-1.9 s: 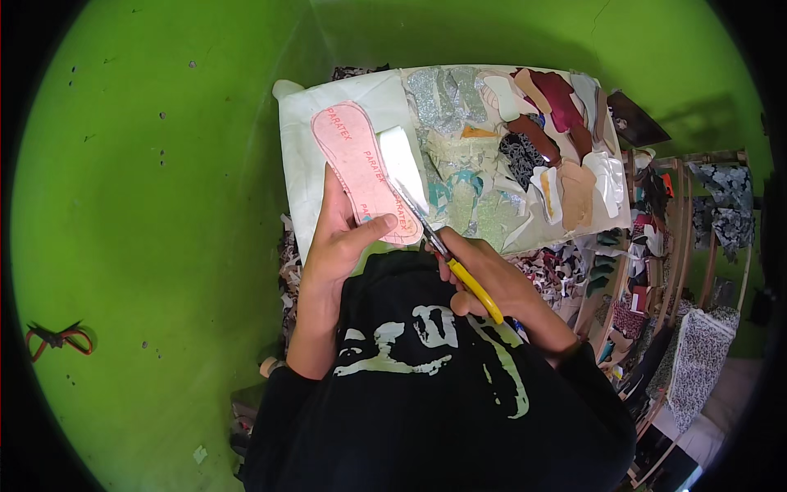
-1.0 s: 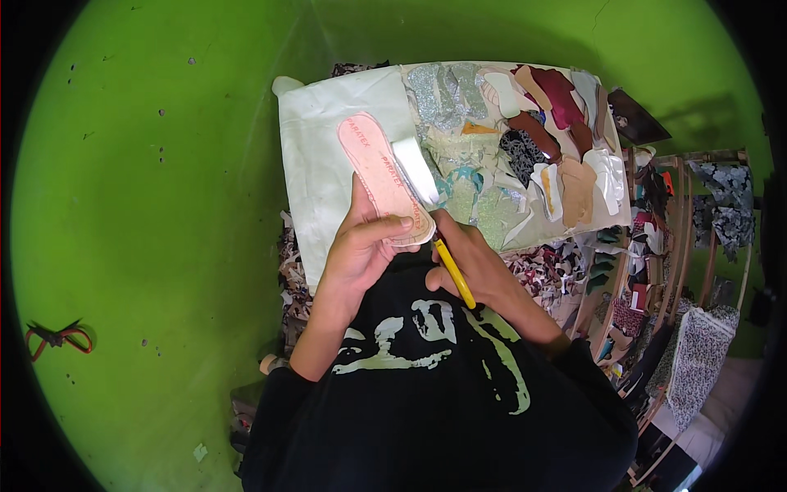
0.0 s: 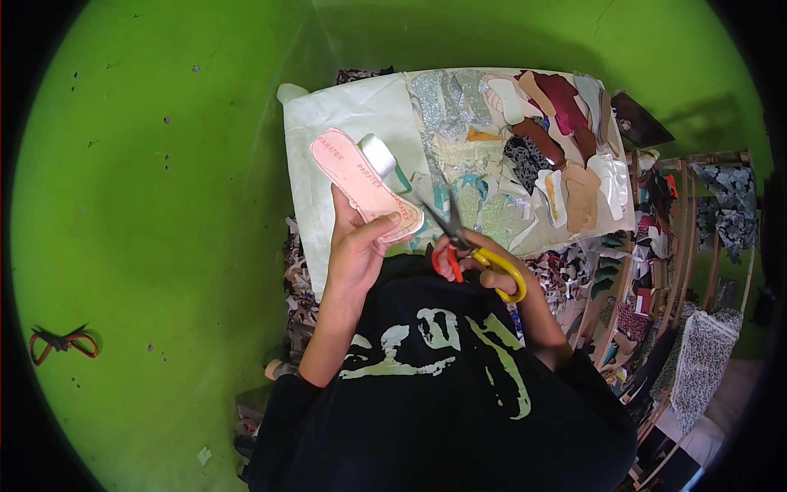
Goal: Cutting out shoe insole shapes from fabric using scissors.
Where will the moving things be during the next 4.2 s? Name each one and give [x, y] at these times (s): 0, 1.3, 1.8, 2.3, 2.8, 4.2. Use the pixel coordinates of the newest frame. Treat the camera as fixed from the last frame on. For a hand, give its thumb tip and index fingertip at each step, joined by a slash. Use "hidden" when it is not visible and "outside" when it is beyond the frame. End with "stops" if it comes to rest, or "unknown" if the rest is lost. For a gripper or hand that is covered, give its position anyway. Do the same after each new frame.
pink insole template: [363, 186] [366, 219] [383, 226] [388, 231] [394, 235] [417, 247]
scissors with yellow and red handles: [457, 241] [436, 258] [439, 270] [437, 264] [432, 241] [456, 228]
teal and white fabric insole piece: [375, 157] [371, 182] [386, 184] [380, 173] [400, 174] [425, 174]
left hand: [395, 222]/[357, 165] [334, 177]/[327, 163] [352, 189]/[346, 177] [356, 188]/[353, 177] [376, 185]/[378, 175] [412, 192]/[414, 180]
right hand: [466, 282]/[444, 253] [439, 321]/[437, 265] [407, 308]/[422, 254] [409, 315]/[428, 252] [418, 304]/[432, 240] [439, 289]/[453, 221]

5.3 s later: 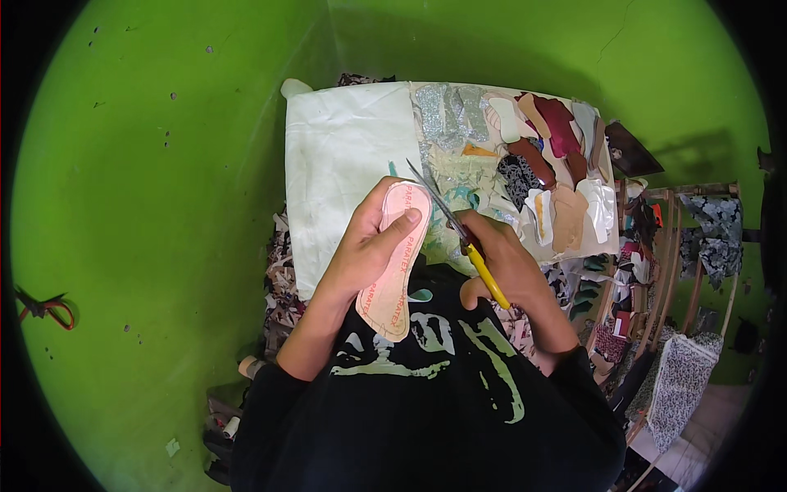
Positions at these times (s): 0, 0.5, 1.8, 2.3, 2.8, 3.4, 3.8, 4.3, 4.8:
pink insole template: [396, 261] [384, 276] [343, 265] [346, 226] [346, 218] [374, 234] [378, 231] [426, 254] [443, 230]
scissors with yellow and red handles: [465, 240] [478, 233] [444, 230] [406, 225] [412, 236] stops
teal and white fabric insole piece: hidden hidden hidden hidden hidden hidden [370, 212] [380, 209] [419, 195]
left hand: [418, 212]/[420, 196] [416, 236]/[425, 214] [364, 231]/[369, 219] [323, 216]/[327, 202] [319, 217]/[328, 205] [335, 235]/[349, 228] [370, 217]/[374, 219] [360, 184]/[398, 192] [409, 177]/[426, 171]
right hand: [448, 298]/[464, 234] [469, 316]/[482, 218] [428, 280]/[449, 218] [408, 239]/[417, 221] [377, 249]/[373, 246] [392, 220]/[400, 211] [397, 217]/[401, 209] [432, 225]/[426, 220] [425, 220]/[422, 224]

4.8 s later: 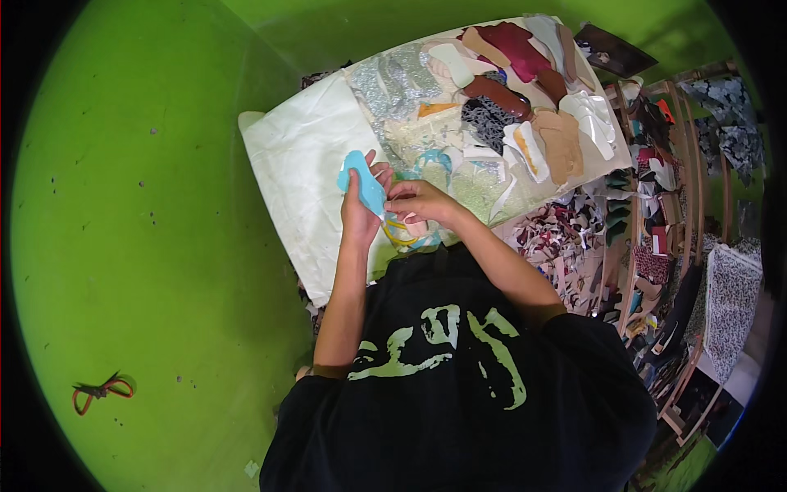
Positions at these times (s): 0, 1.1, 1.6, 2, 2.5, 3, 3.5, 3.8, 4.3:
pink insole template: [414, 225] [414, 225] [414, 225] [402, 197] [349, 230] [352, 237] [352, 235] [359, 234] [359, 234]
scissors with yellow and red handles: [392, 225] [392, 225] [392, 225] [392, 225] [392, 225] [376, 211] [437, 186] [441, 185] [454, 188]
teal and white fabric insole piece: [366, 183] [526, 152] stops
left hand: [350, 169]/[372, 154] [504, 136]/[499, 133] [439, 183]/[436, 177] [360, 233]/[353, 226] [358, 237]/[356, 228] [352, 238]/[344, 225] [360, 241]/[339, 216] [369, 245]/[352, 218] [365, 251]/[355, 226]
right hand: [386, 203]/[389, 206] [532, 179]/[537, 179] [465, 214]/[466, 204] [410, 226]/[410, 204] [375, 254]/[373, 242] [392, 233]/[389, 210] [439, 205]/[451, 183] [453, 203]/[458, 180] [447, 205]/[468, 190]

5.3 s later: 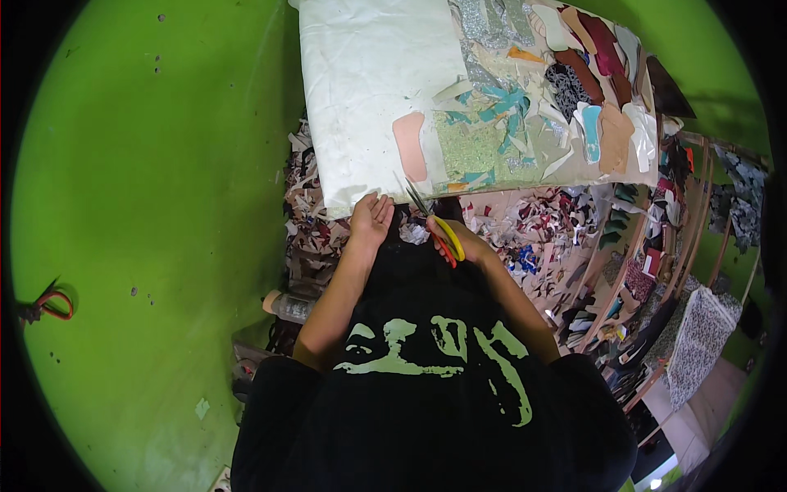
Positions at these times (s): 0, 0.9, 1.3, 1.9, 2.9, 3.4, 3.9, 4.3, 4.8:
scissors with yellow and red handles: [429, 218] [416, 222] [411, 216] [409, 213] [401, 196] [401, 178] [397, 173] stops
left hand: [374, 193]/[378, 196] [391, 178]/[389, 180] [396, 183]/[393, 185] [396, 184]/[394, 187] [392, 179]/[390, 183] [391, 182]/[390, 182] stops
right hand: [428, 219]/[425, 235] [414, 225]/[417, 244] [409, 221]/[409, 238] [401, 216]/[407, 229] [392, 200]/[404, 210] [393, 182]/[399, 196] [392, 174]/[395, 185] [393, 168]/[393, 176] [391, 173]/[391, 182]

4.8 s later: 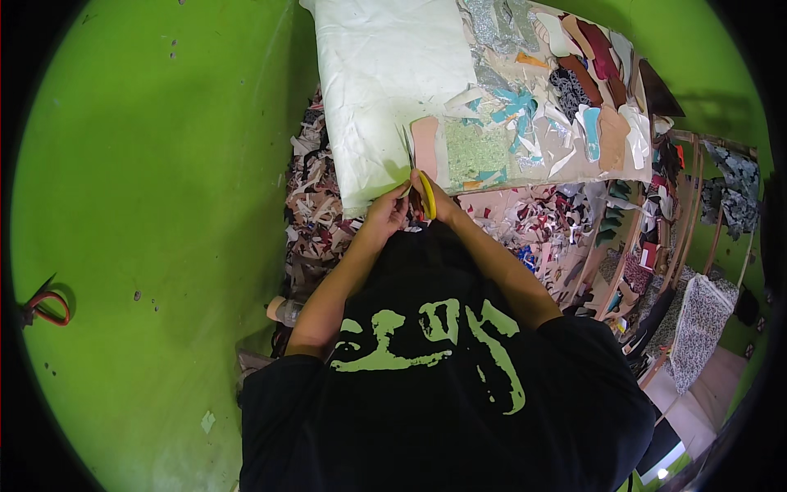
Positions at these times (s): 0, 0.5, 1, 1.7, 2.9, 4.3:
pink insole template: [425, 146] [425, 146] [425, 146] [425, 146] [422, 148] [428, 164]
scissors with yellow and red handles: [416, 170] [415, 166] [412, 159] [411, 151] [495, 135] [451, 113]
left hand: [404, 185]/[401, 183] [402, 184]/[400, 181] [401, 185]/[401, 181] [402, 187]/[403, 183] [428, 136]/[388, 142] [428, 141]/[423, 134]
right hand: [411, 171]/[406, 181] [407, 169]/[411, 186] [404, 159]/[404, 175] [405, 149]/[406, 167] [495, 136]/[497, 152] [461, 113]/[467, 126]

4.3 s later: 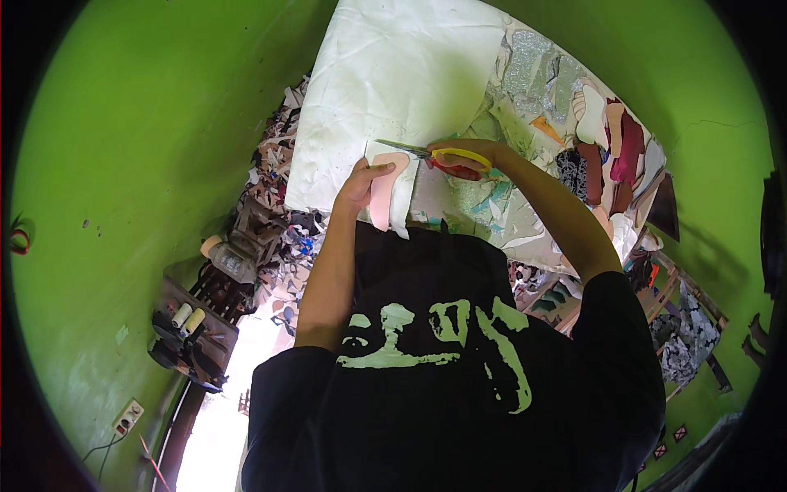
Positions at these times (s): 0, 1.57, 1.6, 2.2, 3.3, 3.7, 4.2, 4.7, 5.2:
pink insole template: [384, 189] [389, 203] [388, 204] [424, 179] [485, 201] [495, 188] [493, 174] [497, 173] [487, 119]
scissors with yellow and red handles: [427, 153] [415, 151] [413, 151] [482, 159] [523, 222] [534, 205] [536, 202] [541, 206] [525, 250]
white rectangular fabric piece: [395, 192] [401, 199] [401, 199] [415, 172] [474, 192] [483, 184] [482, 170] [485, 167] [477, 113]
left hand: [394, 168]/[395, 155] [404, 181]/[406, 164] [405, 183]/[407, 165] [423, 140]/[429, 134] [498, 174]/[515, 133] [498, 163]/[499, 141] [491, 151]/[488, 122] [492, 160]/[492, 134] [484, 109]/[479, 75]
right hand: [435, 161]/[439, 171] [417, 164]/[431, 163] [418, 165]/[432, 165] [442, 187]/[461, 158] [473, 237]/[505, 200] [491, 224]/[522, 192] [491, 223]/[517, 193] [494, 225]/[522, 194] [488, 288]/[510, 234]

